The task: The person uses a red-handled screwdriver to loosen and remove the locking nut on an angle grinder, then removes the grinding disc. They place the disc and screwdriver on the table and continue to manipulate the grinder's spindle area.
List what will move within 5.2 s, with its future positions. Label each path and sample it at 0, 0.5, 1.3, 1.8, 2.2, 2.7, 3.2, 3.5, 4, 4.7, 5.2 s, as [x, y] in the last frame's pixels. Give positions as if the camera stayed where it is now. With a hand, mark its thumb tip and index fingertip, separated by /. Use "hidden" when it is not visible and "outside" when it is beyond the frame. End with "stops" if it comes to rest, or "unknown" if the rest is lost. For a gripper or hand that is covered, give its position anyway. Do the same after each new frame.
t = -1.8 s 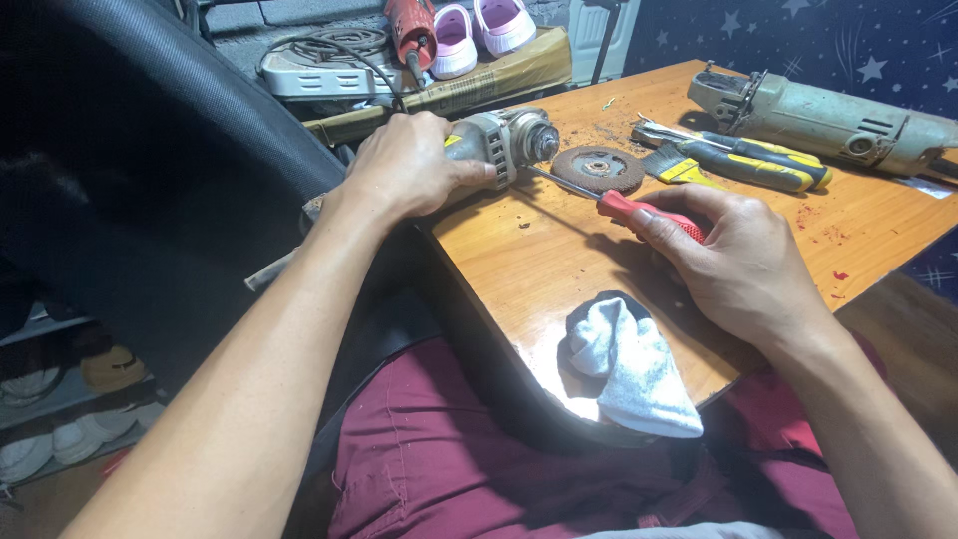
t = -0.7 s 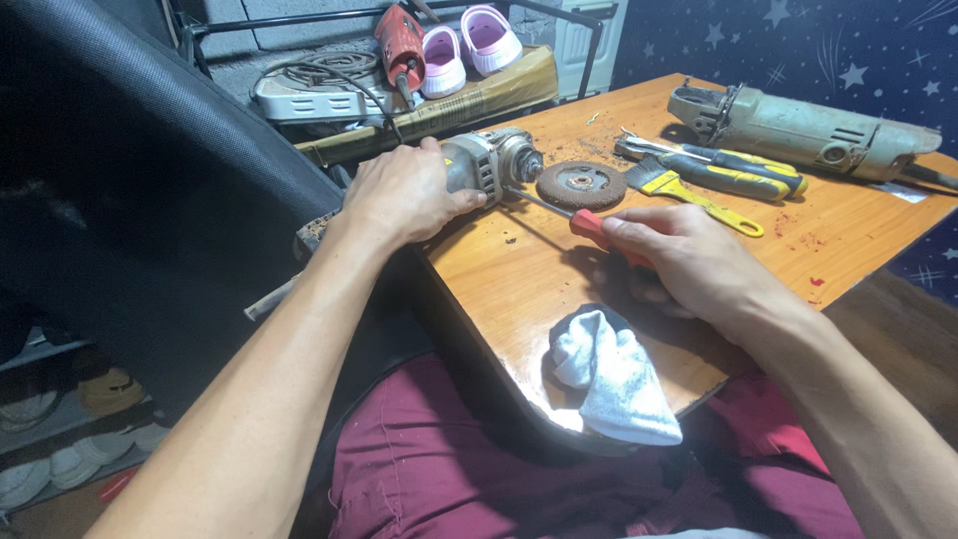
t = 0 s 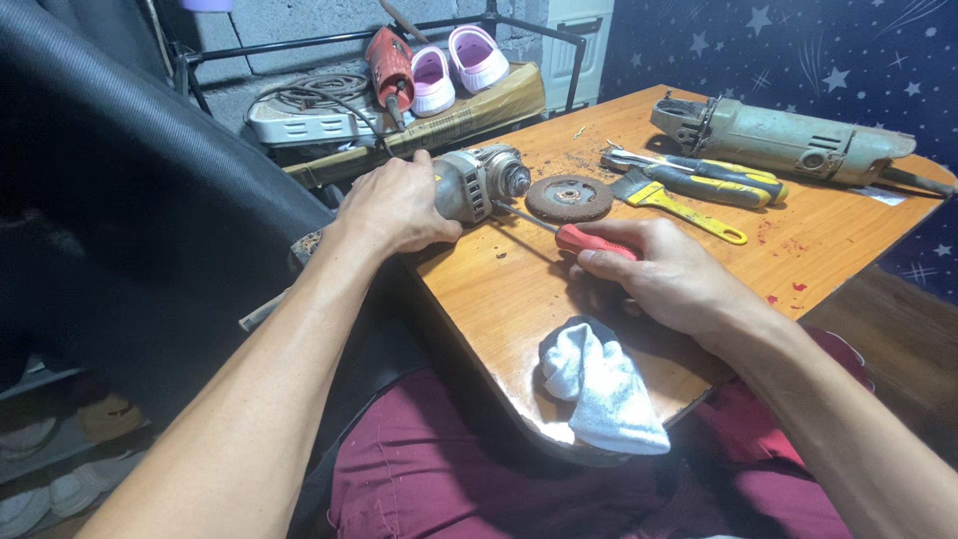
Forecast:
right hand: [580, 254]/[562, 246] [569, 259]/[581, 245] [576, 263]/[598, 276] [574, 269]/[586, 260] [568, 265]/[604, 286] [580, 255]/[566, 241] [568, 244]/[566, 244] [564, 251]/[570, 241] [565, 254]/[557, 238] [567, 258]/[571, 226] [571, 236]/[556, 234]

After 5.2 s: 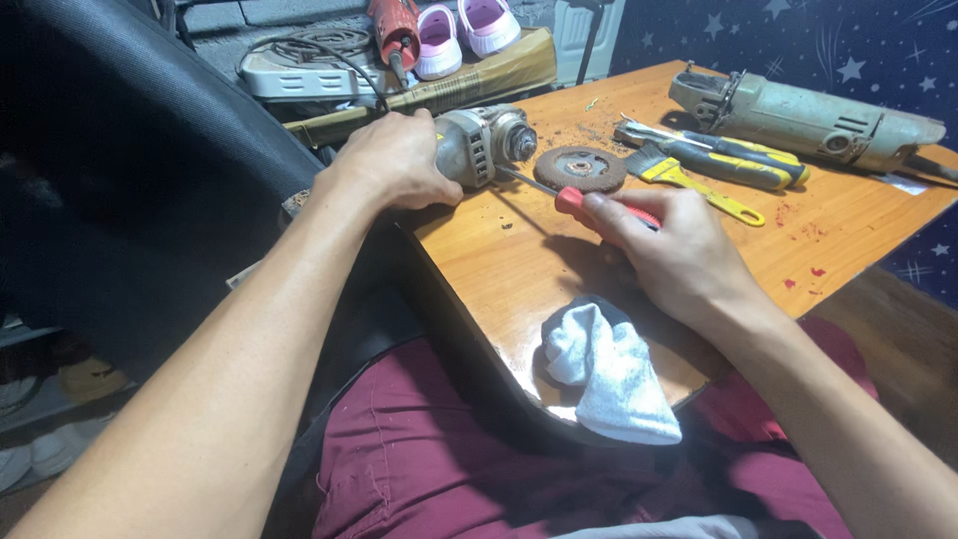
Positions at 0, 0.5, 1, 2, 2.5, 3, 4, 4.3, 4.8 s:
right hand: [586, 205]/[569, 203] [610, 191]/[593, 197] [586, 229]/[580, 204] [585, 240]/[576, 202] [601, 211]/[587, 218] [622, 177]/[590, 211] [587, 236]/[579, 201] [604, 203]/[582, 208] [607, 206]/[588, 218]

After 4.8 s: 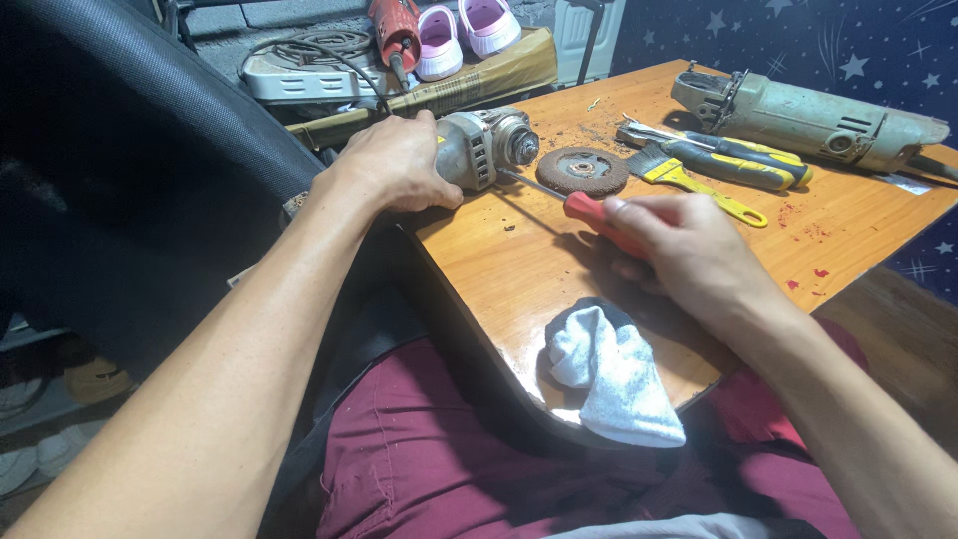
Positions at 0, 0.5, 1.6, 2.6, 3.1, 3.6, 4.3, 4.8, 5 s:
right hand: [608, 206]/[589, 218] [607, 211]/[586, 201] [602, 225]/[582, 204] [598, 217]/[589, 199] [598, 221]/[589, 210] [599, 226]/[583, 196] [611, 208]/[610, 221] [610, 209]/[615, 206] [614, 188]/[614, 225]

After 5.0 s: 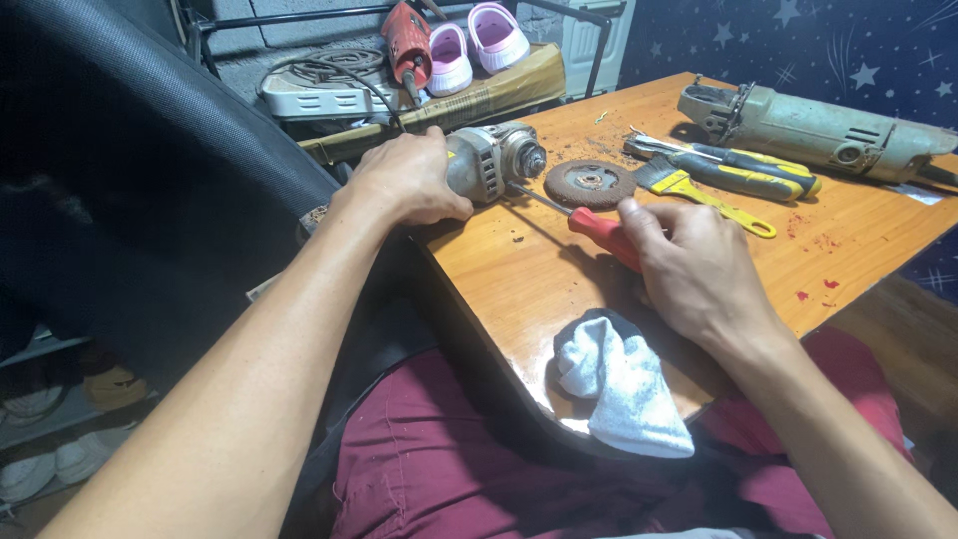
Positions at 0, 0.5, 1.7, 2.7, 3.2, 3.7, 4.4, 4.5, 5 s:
right hand: [621, 199]/[621, 236] [624, 193]/[631, 247] [610, 224]/[604, 222] [616, 212]/[621, 229] [598, 241]/[603, 215] [598, 246]/[599, 208] [603, 220]/[614, 222] [627, 199]/[632, 236] [620, 195]/[626, 217]

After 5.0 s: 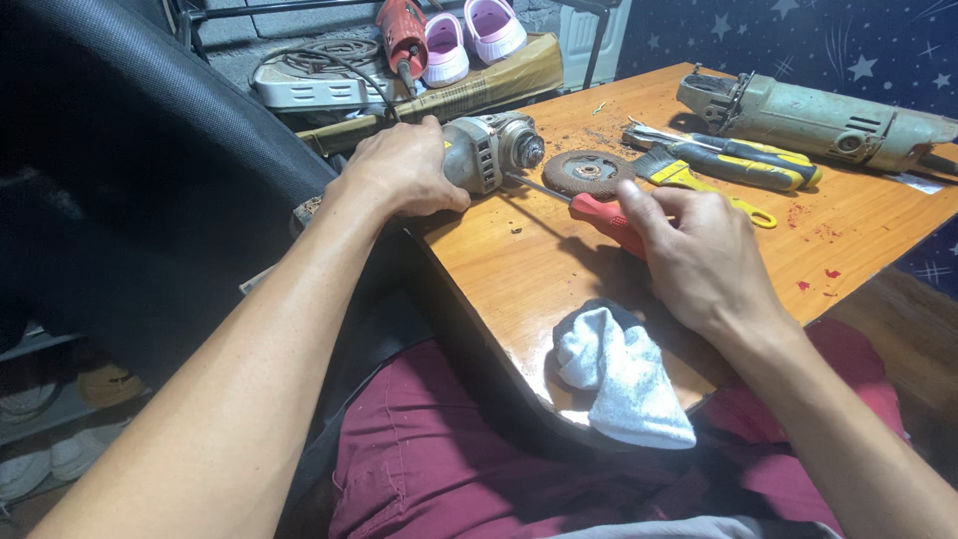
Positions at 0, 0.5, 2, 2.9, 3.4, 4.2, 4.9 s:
red-handled screwdriver: [587, 208] [585, 211] [586, 220] [576, 228] [595, 211] [600, 223] [594, 216]
gray angle grinder with yellow label: [454, 159] [452, 160] [454, 159] [454, 159] [450, 166] [435, 179] [444, 165]
left hand: [459, 205]/[422, 138] [460, 206]/[423, 139] [458, 205]/[422, 138] [459, 206]/[424, 140] [484, 179]/[476, 101] [435, 120]/[434, 134] [474, 192]/[434, 134]
right hand: [619, 185]/[625, 208] [620, 192]/[615, 217] [580, 241]/[606, 232] [597, 215]/[601, 214] [627, 192]/[614, 214] [623, 219]/[632, 219] [611, 213]/[630, 210]

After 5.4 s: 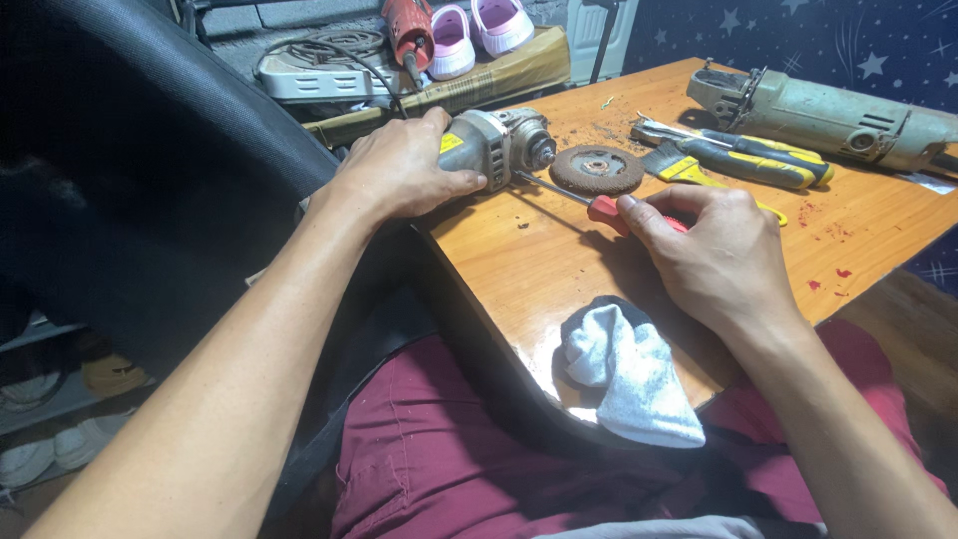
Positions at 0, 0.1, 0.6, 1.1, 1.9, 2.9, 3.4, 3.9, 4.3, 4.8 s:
red-handled screwdriver: [605, 210] [605, 209] [596, 212] [621, 210] [613, 208] [623, 202] [619, 201] [621, 198] [620, 204] [619, 206]
gray angle grinder with yellow label: [452, 156] [453, 155] [456, 152] [432, 169] stops
left hand: [482, 186]/[441, 121] [480, 185]/[439, 123] [486, 181]/[447, 128] [601, 185]/[615, 214] [603, 189]/[618, 207] [601, 188]/[617, 202] [602, 179]/[616, 198] [604, 182]/[620, 195] [606, 180]/[622, 197] [601, 187]/[618, 203]
right hand: [624, 207]/[642, 205] [623, 205]/[641, 203] [605, 215]/[614, 216] [620, 213]/[633, 199] [631, 213]/[660, 230] [635, 205]/[657, 215] [647, 210]/[659, 209] [647, 203]/[662, 210] [648, 205]/[657, 226] [647, 202]/[657, 211]

